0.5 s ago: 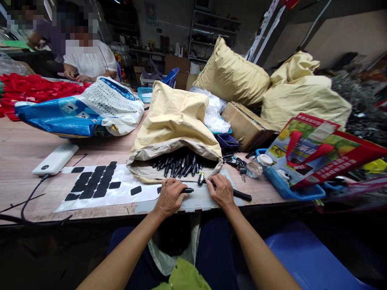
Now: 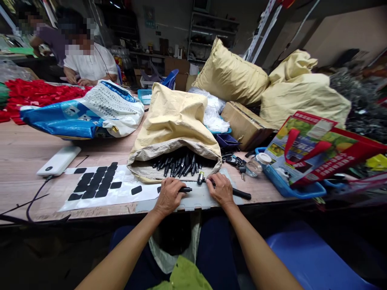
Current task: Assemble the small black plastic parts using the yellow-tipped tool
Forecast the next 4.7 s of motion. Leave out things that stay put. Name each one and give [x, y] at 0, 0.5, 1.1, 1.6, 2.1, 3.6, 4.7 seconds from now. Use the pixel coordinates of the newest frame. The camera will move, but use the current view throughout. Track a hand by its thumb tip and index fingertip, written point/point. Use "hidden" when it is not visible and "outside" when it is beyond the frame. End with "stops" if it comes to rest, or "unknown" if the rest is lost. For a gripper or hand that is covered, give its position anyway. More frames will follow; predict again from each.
black pen-shaped plastic part: [183, 189] [183, 240] hidden hidden hidden hidden hidden
left hand: [184, 190]/[186, 187] [183, 246]/[188, 238] [176, 160]/[174, 159] [179, 182]/[180, 178] [182, 187]/[182, 183] stops

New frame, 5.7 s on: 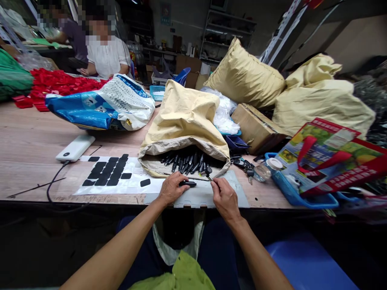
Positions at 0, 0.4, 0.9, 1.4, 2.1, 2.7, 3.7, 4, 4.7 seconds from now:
small yellow-tipped hammer with black handle: [223, 196] [215, 198] [217, 200] [235, 197] stops
right hand: [214, 182]/[211, 181] [203, 186]/[198, 178] [207, 186]/[203, 179] [213, 180]/[210, 175] [192, 184]/[190, 183] stops

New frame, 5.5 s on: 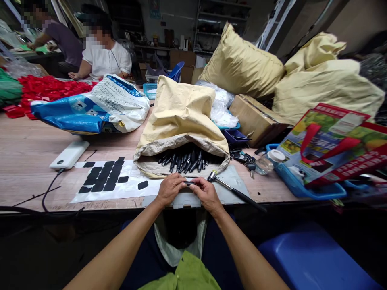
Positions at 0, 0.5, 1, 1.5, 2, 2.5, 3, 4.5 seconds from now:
small yellow-tipped hammer with black handle: [236, 193] [236, 193] [238, 194] [240, 182] [240, 183] [241, 183] [242, 183] [215, 197]
black pen-shaped plastic part: [188, 184] [188, 185] [186, 182] [184, 183] [192, 215] hidden hidden hidden
left hand: [185, 183]/[188, 182] [186, 184]/[188, 184] [185, 183]/[187, 182] [185, 184]/[186, 183] [191, 217]/[192, 212] [191, 207]/[190, 204] [170, 168]/[165, 170] [189, 183]/[187, 181]
right hand: [191, 186]/[190, 184] [191, 186]/[192, 186] [217, 181]/[217, 176] [223, 175]/[222, 175] [224, 174]/[224, 174] [224, 175]/[224, 173] [224, 175]/[224, 174] [199, 182]/[194, 178]

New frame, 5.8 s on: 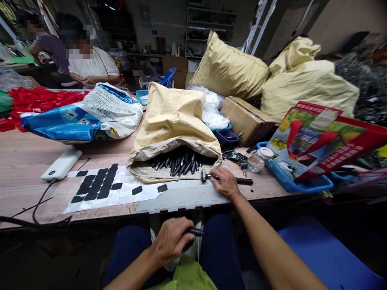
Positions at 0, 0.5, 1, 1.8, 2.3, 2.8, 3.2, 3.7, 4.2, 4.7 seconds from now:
small yellow-tipped hammer with black handle: [227, 179] [227, 179] [227, 179] [227, 178] [229, 180] [201, 196] [210, 195] [227, 180] stops
black pen-shaped plastic part: [192, 231] [179, 228] hidden hidden hidden hidden hidden hidden hidden hidden
black pen-shaped plastic part: hidden hidden hidden [180, 184] [181, 184] [179, 184] [180, 185] [181, 182] [184, 192] hidden
left hand: [191, 229]/[193, 226] [178, 226]/[178, 234] [175, 168]/[173, 173] [182, 184]/[181, 181] [182, 187]/[182, 182] [183, 187]/[182, 184] [182, 186]/[183, 183] [180, 180]/[180, 186] [185, 193]/[186, 197] [184, 244]/[187, 233]
right hand: [212, 178]/[210, 175] [212, 178]/[210, 174] [212, 178]/[210, 175] [212, 179]/[211, 175] [210, 177]/[208, 176] [193, 185]/[188, 180] [200, 184]/[195, 179] [212, 176]/[210, 173] stops

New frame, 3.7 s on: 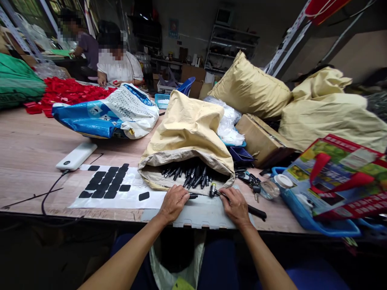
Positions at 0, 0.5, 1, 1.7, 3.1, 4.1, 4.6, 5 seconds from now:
small yellow-tipped hammer with black handle: [238, 203] [236, 203] [237, 204] [237, 204] [220, 214] [237, 203] stops
black pen-shaped plastic part: [189, 197] [192, 209] hidden hidden hidden hidden hidden hidden
black pen-shaped plastic part: hidden hidden hidden [178, 183] [190, 198] [190, 196] hidden hidden
left hand: [188, 194]/[187, 201] [193, 211]/[193, 215] [182, 267]/[186, 254] [180, 186]/[176, 187] [190, 201]/[190, 197] [192, 200]/[191, 199] [178, 248]/[179, 247] [190, 250]/[194, 242]
right hand: [222, 195]/[219, 192] [221, 196]/[219, 193] [221, 196]/[220, 193] [221, 196]/[220, 193] [207, 201]/[202, 192] [221, 193]/[218, 192] stops

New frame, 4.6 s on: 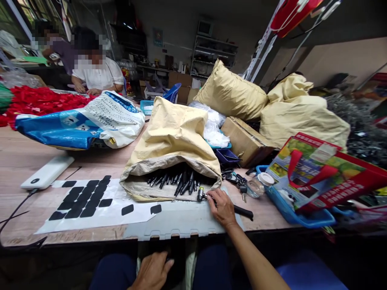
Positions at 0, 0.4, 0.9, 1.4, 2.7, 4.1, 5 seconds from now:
small yellow-tipped hammer with black handle: [226, 205] [226, 205] [225, 205] [225, 205] [210, 217] [226, 205] [226, 204]
black pen-shaped plastic part: hidden hidden hidden [176, 204] [176, 203] [170, 262] hidden
left hand: [169, 260]/[170, 259] [180, 262]/[184, 252] [165, 178]/[161, 178] [179, 206]/[178, 204] [177, 206]/[179, 203] [172, 270]/[169, 266] [175, 207]/[174, 203]
right hand: [209, 196]/[207, 196] [209, 196]/[207, 195] [209, 196]/[207, 196] [208, 197]/[207, 195] [194, 205]/[189, 196] [210, 196]/[207, 192] [209, 196]/[207, 192]

